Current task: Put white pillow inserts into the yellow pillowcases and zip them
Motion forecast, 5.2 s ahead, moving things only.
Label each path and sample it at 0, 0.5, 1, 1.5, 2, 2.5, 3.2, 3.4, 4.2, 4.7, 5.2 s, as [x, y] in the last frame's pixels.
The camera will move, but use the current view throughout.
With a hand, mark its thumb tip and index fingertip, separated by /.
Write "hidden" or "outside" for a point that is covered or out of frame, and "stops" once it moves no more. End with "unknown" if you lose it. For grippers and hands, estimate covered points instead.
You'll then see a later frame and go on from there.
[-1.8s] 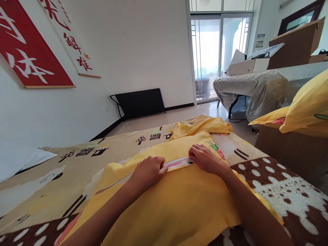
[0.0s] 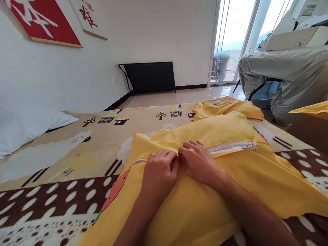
left hand: [177, 158]/[175, 166] [159, 160]/[154, 168] [145, 163]/[143, 173] [138, 167]/[137, 174] [139, 167]/[134, 175] [133, 166]/[128, 173] [131, 167]/[125, 174] [130, 168]/[124, 176] [158, 160]/[153, 167] [161, 155]/[161, 150] [175, 155]/[172, 142]
right hand: [184, 158]/[182, 161] [182, 158]/[178, 159] [183, 160]/[180, 161] [185, 160]/[181, 162] [184, 161]/[181, 163] [184, 161]/[181, 163] [185, 161]/[182, 163] [185, 161]/[182, 163] [182, 154]/[182, 159] [184, 150]/[180, 150] [181, 151]/[181, 139]

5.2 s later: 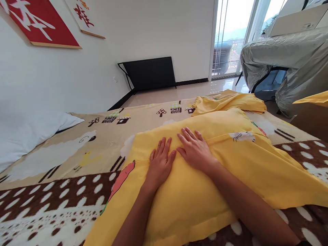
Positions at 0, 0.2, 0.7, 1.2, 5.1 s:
left hand: [173, 150]/[170, 139] [168, 150]/[164, 139] [162, 150]/[158, 142] [162, 151]/[160, 142] [146, 193]/[142, 171]
right hand: [179, 147]/[178, 135] [180, 147]/[182, 132] [205, 137]/[204, 126] [228, 132]/[222, 122] [262, 167]/[257, 149]

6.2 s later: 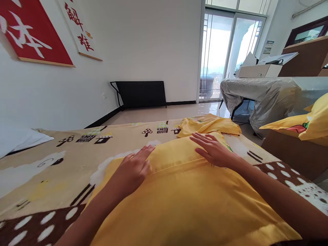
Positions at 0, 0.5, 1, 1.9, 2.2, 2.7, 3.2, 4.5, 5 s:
pillow in yellow rabbit pillowcase: [177, 188] [175, 178] [173, 182] [177, 174] [177, 173] [177, 175] [176, 174] [171, 178] [174, 173]
left hand: [146, 164]/[152, 151] [153, 155]/[154, 156] [126, 164]/[121, 161] [132, 154]/[131, 145] [168, 168]/[171, 149] [168, 169]/[171, 153] [168, 168]/[172, 153] [125, 165]/[122, 161] [150, 143]/[152, 140]
right hand: [197, 151]/[191, 139] [191, 144]/[189, 143] [212, 143]/[212, 141] [212, 136]/[213, 134] [182, 158]/[177, 146] [181, 159]/[176, 149] [181, 158]/[176, 149] [209, 143]/[208, 142] [195, 134]/[194, 133]

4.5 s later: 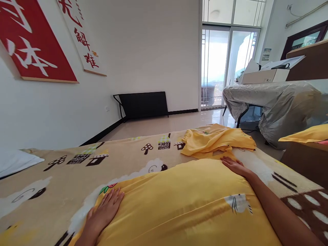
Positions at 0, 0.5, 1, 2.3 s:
pillow in yellow rabbit pillowcase: [177, 208] [181, 206] [183, 203] [180, 198]
left hand: [121, 195]/[117, 189] [150, 167]/[153, 162] [184, 174]/[179, 172] [107, 199]/[109, 191]
right hand: [222, 161]/[220, 159] [206, 153]/[203, 151] [185, 169]/[187, 172] [227, 160]/[224, 155]

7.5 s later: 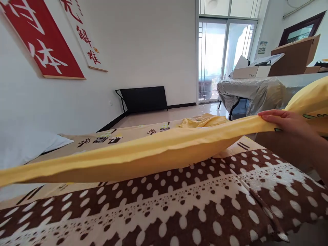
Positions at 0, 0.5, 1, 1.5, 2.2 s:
pillow in yellow rabbit pillowcase: [146, 156] [146, 170] [173, 173] stops
right hand: [261, 117]/[257, 115] [249, 88]/[248, 87] [217, 121]/[217, 118] [218, 144]/[217, 141] [175, 143]/[174, 144]

